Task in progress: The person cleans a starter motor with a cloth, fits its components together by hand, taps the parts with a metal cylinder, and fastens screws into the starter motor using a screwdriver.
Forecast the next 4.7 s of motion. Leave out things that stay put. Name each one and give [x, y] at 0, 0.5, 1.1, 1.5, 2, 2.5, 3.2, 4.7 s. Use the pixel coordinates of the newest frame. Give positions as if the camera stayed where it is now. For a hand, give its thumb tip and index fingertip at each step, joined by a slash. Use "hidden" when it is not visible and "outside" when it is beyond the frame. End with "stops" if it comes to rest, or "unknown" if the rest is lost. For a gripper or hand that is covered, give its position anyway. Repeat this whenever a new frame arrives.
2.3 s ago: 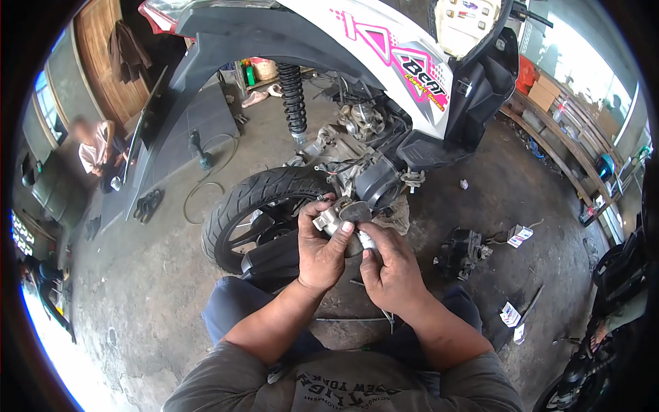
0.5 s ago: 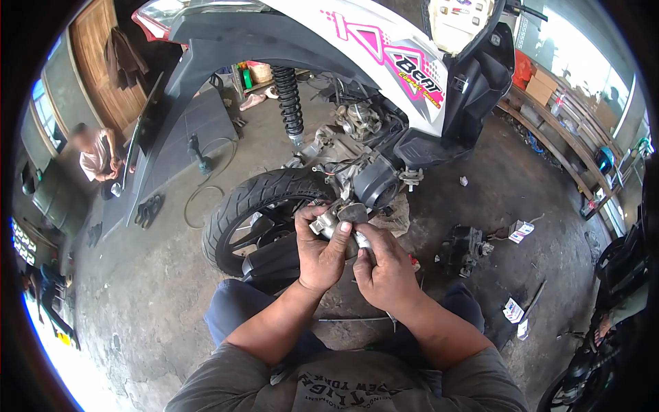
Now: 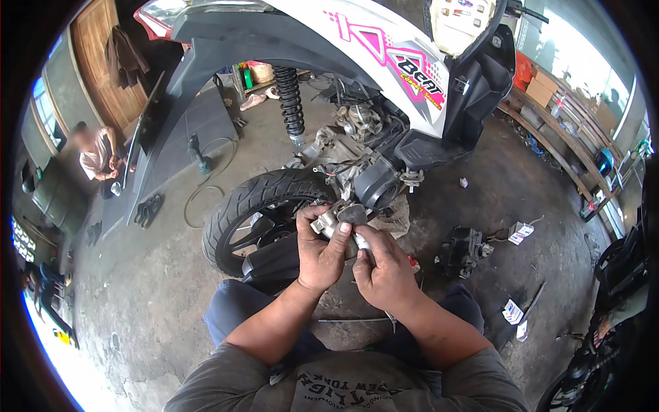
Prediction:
silver cylindrical starter motor: [331, 226] [330, 227] [329, 227] [335, 224] [343, 238] [357, 252] [354, 249] [274, 219]
small metal tube with flat disc: [357, 229] [359, 228] [358, 228] [365, 236] [424, 213] [403, 217] [415, 226] [374, 329]
left hand: [346, 227]/[327, 212] [344, 224]/[326, 216] [347, 223]/[325, 214] [351, 225]/[331, 211] [333, 224]/[351, 218] [353, 241]/[356, 225] [354, 242]/[354, 211] [265, 197]/[264, 182]
right hand: [363, 259]/[360, 228] [360, 258]/[361, 226] [366, 251]/[363, 224] [369, 248]/[363, 227] [410, 216]/[411, 206] [383, 226]/[382, 216] [408, 219]/[404, 210] [374, 315]/[377, 316]

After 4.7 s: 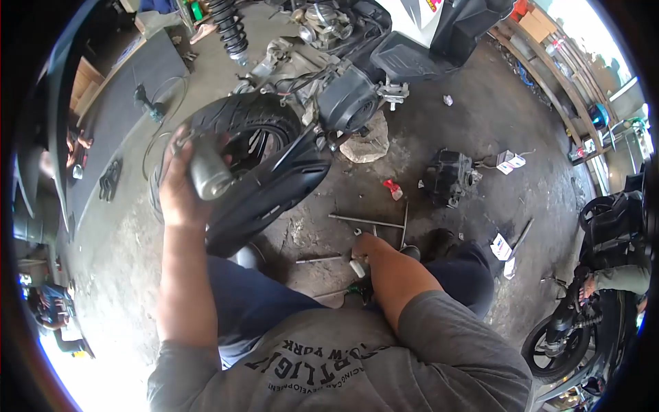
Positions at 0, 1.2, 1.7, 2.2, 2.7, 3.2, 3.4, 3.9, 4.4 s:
silver cylindrical starter motor: [208, 171] [232, 133] [249, 140] [238, 144] [236, 149] [248, 152] [241, 155] [247, 149] hidden
black starter cable with terminal boot: [293, 82] [293, 82] [293, 82] [282, 87] [281, 87] [288, 99] [283, 99] [292, 94] [287, 93]
left hand: [190, 146]/[189, 124] [226, 125]/[232, 111] [255, 119]/[255, 102] [260, 124]/[259, 90] [268, 119]/[262, 88] [262, 111]/[258, 96] [261, 112]/[263, 98] [276, 112]/[275, 101] [276, 105]/[270, 99]
right hand: [355, 251]/[358, 252] [362, 216]/[365, 215] [327, 125]/[316, 119] [278, 86]/[277, 82] [275, 86]/[272, 76] [275, 101]/[269, 87] [274, 106]/[266, 89] [287, 96]/[280, 83] [285, 94]/[282, 86]

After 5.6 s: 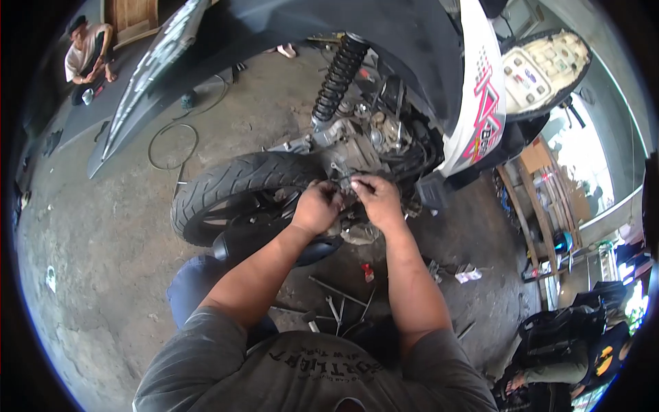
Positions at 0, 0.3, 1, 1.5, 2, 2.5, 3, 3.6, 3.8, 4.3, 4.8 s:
silver cylindrical starter motor: [333, 227] [335, 233] [330, 288] [314, 290] stops
black starter cable with terminal boot: [345, 184] [336, 197] [336, 179] [340, 177] [336, 179] [333, 182] [347, 189] stops
left hand: [339, 197]/[335, 195] [337, 207]/[334, 208] [330, 197]/[331, 175] [334, 191]/[333, 174] [332, 189]/[332, 168] [332, 189]/[333, 178] [341, 193]/[343, 189] [341, 194]/[342, 194] [342, 187]/[343, 189] [340, 186]/[341, 186] [337, 191]/[337, 191]
right hand: [355, 188]/[354, 183] [362, 210]/[362, 206] [335, 299]/[339, 290] [317, 295]/[319, 290] [318, 296]/[315, 295] [362, 206]/[357, 201] [352, 200]/[353, 198] [346, 201]/[346, 186] [347, 193]/[346, 176] [347, 195]/[348, 188] [347, 196]/[350, 191]

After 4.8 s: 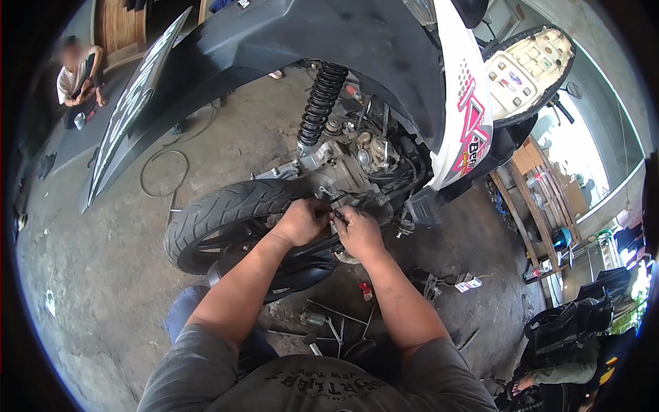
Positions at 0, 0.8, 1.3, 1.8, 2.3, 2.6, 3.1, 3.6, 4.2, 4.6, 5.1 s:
black starter cable with terminal boot: [335, 211] [337, 216] [338, 216] [342, 220] [342, 222] [344, 226] [346, 224] [345, 226] [346, 227] [345, 228] [354, 225]
left hand: [327, 216]/[327, 216] [334, 222]/[332, 222] [332, 222]/[330, 220] [325, 215]/[331, 220] [332, 218]/[336, 221] [337, 220]/[340, 224] [341, 224]/[345, 227] [338, 226]/[340, 226] [341, 227]/[342, 228] [342, 228]/[343, 232] [349, 228]/[349, 224]
right hand: [337, 220]/[340, 215] [345, 223]/[342, 216] [345, 222]/[344, 214] [355, 228]/[353, 227] [345, 226]/[347, 220] [347, 227]/[350, 225] [351, 228]/[348, 227] [347, 233]/[348, 229] [348, 234]/[349, 231] [344, 239]/[347, 232] [353, 237]/[356, 227]

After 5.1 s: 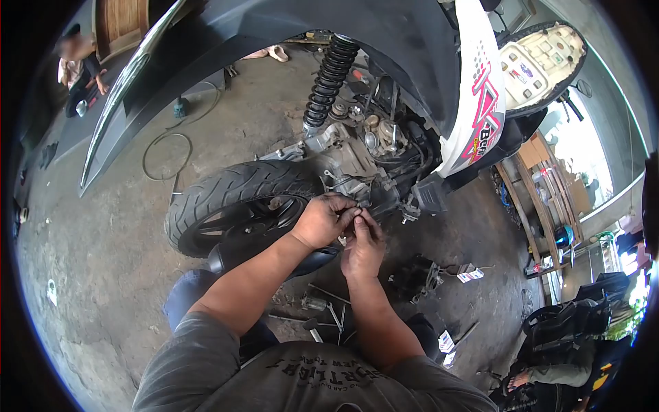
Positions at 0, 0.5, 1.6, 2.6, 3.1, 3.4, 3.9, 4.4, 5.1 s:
black starter cable with terminal boot: [359, 209] [359, 209] [354, 199] [350, 195] [351, 198] [345, 200] [346, 199] [343, 194] [344, 206]
left hand: [354, 212]/[355, 208] [354, 213]/[355, 206] [344, 205]/[343, 202] [342, 208]/[337, 202] [342, 209]/[337, 202] [339, 209]/[332, 203] [340, 210]/[331, 203] [342, 205]/[333, 201] [339, 216]/[338, 210]
right hand: [358, 221]/[362, 211] [363, 221]/[358, 214] [363, 202]/[360, 203] [355, 194]/[357, 201] [358, 202]/[359, 202] [348, 205]/[350, 201] [352, 205]/[353, 198] [349, 199]/[349, 204] [348, 213]/[348, 206]

